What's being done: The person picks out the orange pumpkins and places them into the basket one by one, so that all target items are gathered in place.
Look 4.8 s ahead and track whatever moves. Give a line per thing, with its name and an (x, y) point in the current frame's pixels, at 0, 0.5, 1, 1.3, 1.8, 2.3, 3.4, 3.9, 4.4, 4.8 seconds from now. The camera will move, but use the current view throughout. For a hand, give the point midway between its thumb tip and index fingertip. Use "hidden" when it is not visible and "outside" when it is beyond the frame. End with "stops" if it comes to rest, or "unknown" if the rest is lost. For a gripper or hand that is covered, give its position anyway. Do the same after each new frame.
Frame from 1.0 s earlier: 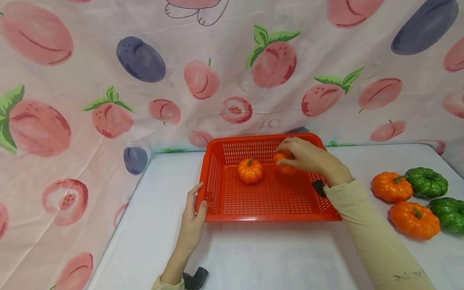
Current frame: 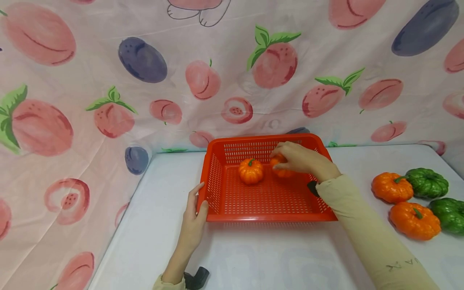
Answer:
right hand: (274, 164) (272, 166) (270, 169) (269, 170) (268, 171) (267, 170) (272, 167) (279, 168) (288, 169) (292, 168)

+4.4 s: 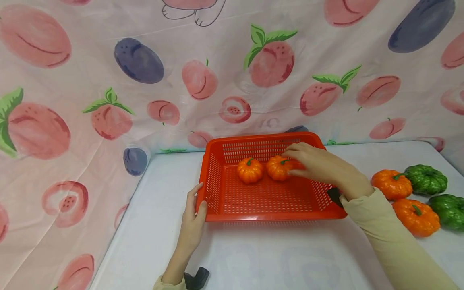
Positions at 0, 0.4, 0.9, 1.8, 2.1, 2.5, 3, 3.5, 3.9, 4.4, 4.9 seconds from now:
right hand: (287, 167) (291, 167) (302, 166) (324, 171) (330, 173) (340, 177) (352, 181) (364, 188) (376, 194) (379, 200) (386, 206)

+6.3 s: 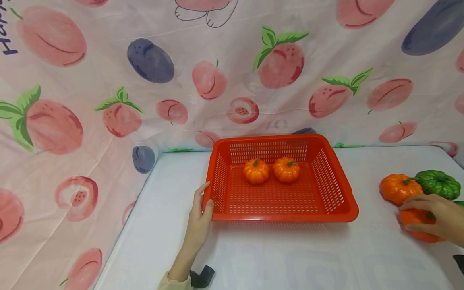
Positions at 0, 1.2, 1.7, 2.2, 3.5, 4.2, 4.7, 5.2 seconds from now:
orange pumpkin: (423, 222) (411, 212) (401, 205) (393, 198) (369, 188) (360, 185) (351, 184) (342, 183)
right hand: (405, 220) (395, 210) (386, 204) (377, 199) (355, 189) (347, 186) (340, 185) (331, 184)

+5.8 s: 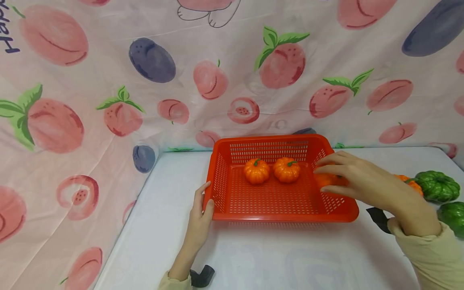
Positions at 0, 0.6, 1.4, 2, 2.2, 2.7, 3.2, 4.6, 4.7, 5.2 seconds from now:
orange pumpkin: (331, 181) (313, 181) (300, 181) (294, 182) (292, 182) (288, 183) (282, 186) (276, 193) stops
right hand: (319, 185) (303, 188) (290, 187) (284, 186) (282, 187) (277, 187) (272, 187) (265, 195) stops

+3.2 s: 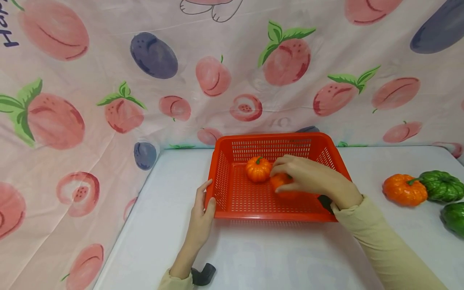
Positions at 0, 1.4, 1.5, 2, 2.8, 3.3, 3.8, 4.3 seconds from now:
orange pumpkin: (285, 184) (278, 192) (278, 192) (277, 193) stops
right hand: (275, 186) (267, 193) (267, 194) (266, 195) (263, 193) (263, 191) (267, 185) (275, 183)

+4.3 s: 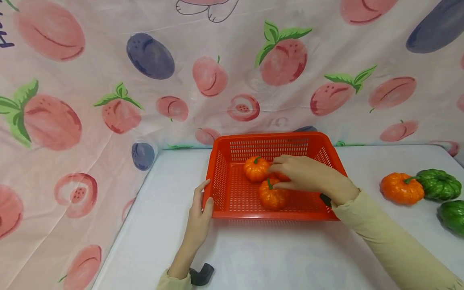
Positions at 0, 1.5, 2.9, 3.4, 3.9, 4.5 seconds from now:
right hand: (273, 182) (296, 176) (319, 174) (328, 176) (338, 178) (345, 177)

